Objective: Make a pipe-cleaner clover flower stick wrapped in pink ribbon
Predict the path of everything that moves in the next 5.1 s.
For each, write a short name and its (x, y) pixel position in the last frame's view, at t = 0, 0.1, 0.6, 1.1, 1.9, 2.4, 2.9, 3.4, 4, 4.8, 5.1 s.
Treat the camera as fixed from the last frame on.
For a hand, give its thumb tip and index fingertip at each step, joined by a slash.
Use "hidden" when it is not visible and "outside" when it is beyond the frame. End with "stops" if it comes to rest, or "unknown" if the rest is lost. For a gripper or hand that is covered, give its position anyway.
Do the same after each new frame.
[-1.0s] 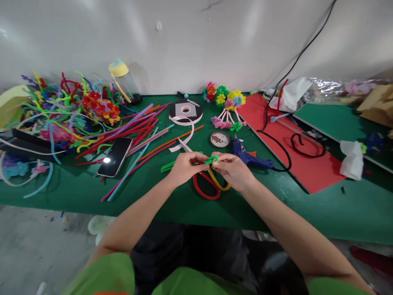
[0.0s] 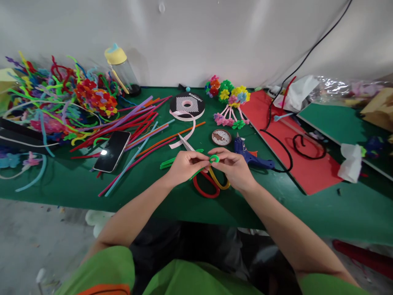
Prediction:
green pipe cleaner: (211, 161) (211, 161) (207, 169) (209, 160) (207, 164) (208, 160) (208, 161) (207, 163) (209, 159) (208, 161) (207, 167)
left hand: (212, 163)/(211, 161) (213, 163)/(211, 162) (212, 164)/(206, 170) (204, 161)/(205, 165) (207, 162)/(203, 170) (200, 158)/(202, 163) (203, 161)/(204, 165) (204, 163)/(202, 169) (202, 157)/(202, 161) (203, 162)/(204, 166) (206, 164)/(201, 171)
right hand: (212, 163)/(215, 161) (214, 162)/(216, 161) (219, 162)/(218, 162) (212, 157)/(211, 162) (213, 164)/(209, 165) (211, 162)/(209, 159) (211, 161)/(210, 161) (212, 164)/(209, 166) (213, 159)/(210, 161) (212, 164)/(210, 165) (214, 167)/(210, 170)

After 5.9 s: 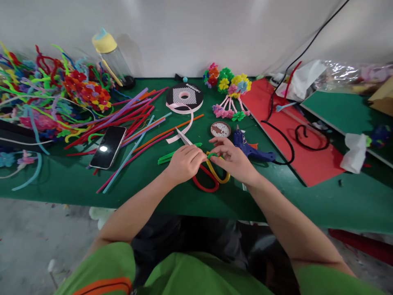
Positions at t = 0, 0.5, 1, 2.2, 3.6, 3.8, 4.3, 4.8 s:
green pipe cleaner: (209, 155) (209, 157) (209, 157) (204, 170) (207, 169) (206, 169) (204, 170) (203, 170)

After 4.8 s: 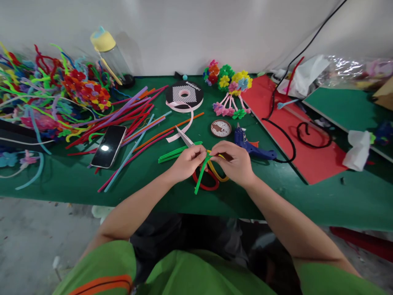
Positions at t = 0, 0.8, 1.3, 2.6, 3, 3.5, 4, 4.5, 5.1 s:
green pipe cleaner: (203, 169) (200, 171) (210, 151) (210, 152) (211, 155) stops
right hand: (211, 155)/(211, 157) (210, 157)/(210, 161) (215, 151)/(215, 150) (211, 153)/(213, 155) (210, 156)/(212, 159) (211, 156)/(213, 155) (212, 158)/(212, 157) (211, 160)/(213, 161) (212, 156)/(213, 158)

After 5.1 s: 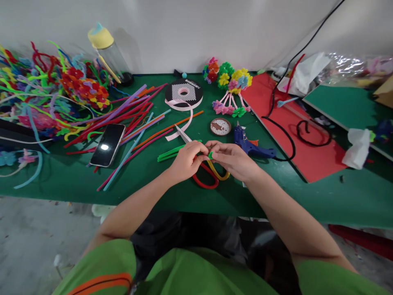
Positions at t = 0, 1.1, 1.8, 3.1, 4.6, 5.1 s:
green pipe cleaner: (210, 155) (212, 135) stops
green pipe cleaner: (170, 152) (170, 152) (185, 145) (184, 142) (202, 158) (210, 152)
left hand: (208, 155)/(206, 158) (185, 144)/(185, 144) (180, 147)/(184, 145) (179, 137)/(178, 137) (205, 151)/(207, 154) (204, 154)/(207, 152)
right hand: (211, 154)/(212, 156) (211, 150)/(211, 149) (203, 163)/(208, 161) (203, 156)/(211, 159) (217, 148)/(211, 147) (218, 147)/(212, 147)

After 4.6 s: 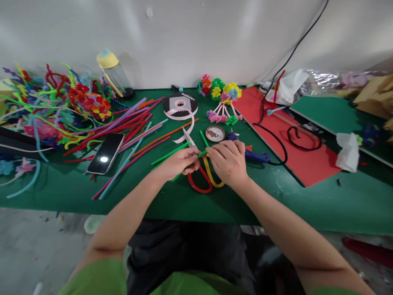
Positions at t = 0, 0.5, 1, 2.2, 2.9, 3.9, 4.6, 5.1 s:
green pipe cleaner: (195, 159) (202, 153) (203, 152) (203, 160) (200, 164) (205, 154) (205, 159) (204, 157)
left hand: (200, 156)/(202, 159) (199, 159)/(202, 156) (199, 154)/(197, 151) (205, 163)/(202, 160) (206, 162)/(200, 165) (198, 158)/(200, 162) (204, 159)/(197, 165) (204, 158)/(198, 164)
right hand: (211, 152)/(205, 151) (212, 151)/(207, 151) (205, 159)/(209, 155) (204, 162)/(210, 157) (204, 160)/(205, 158) (203, 157)/(204, 157) (204, 161)/(203, 161) (202, 161)/(203, 158)

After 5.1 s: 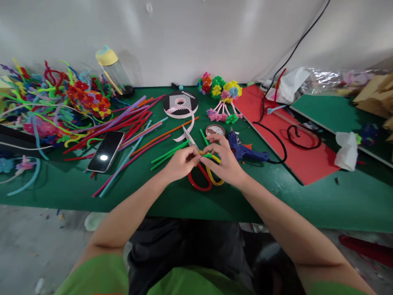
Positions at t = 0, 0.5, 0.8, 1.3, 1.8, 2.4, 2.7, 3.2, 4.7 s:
green pipe cleaner: (204, 156) (204, 155) (204, 156) (203, 159) (203, 154) (203, 155) (202, 158) (197, 164) (203, 153)
left hand: (204, 157)/(198, 162) (199, 157)/(199, 161) (199, 156)/(197, 161) (203, 157)/(196, 164) (199, 155)/(197, 159) (196, 156)/(197, 161) (199, 156)/(196, 162) (204, 160)/(195, 165) (199, 154)/(198, 157)

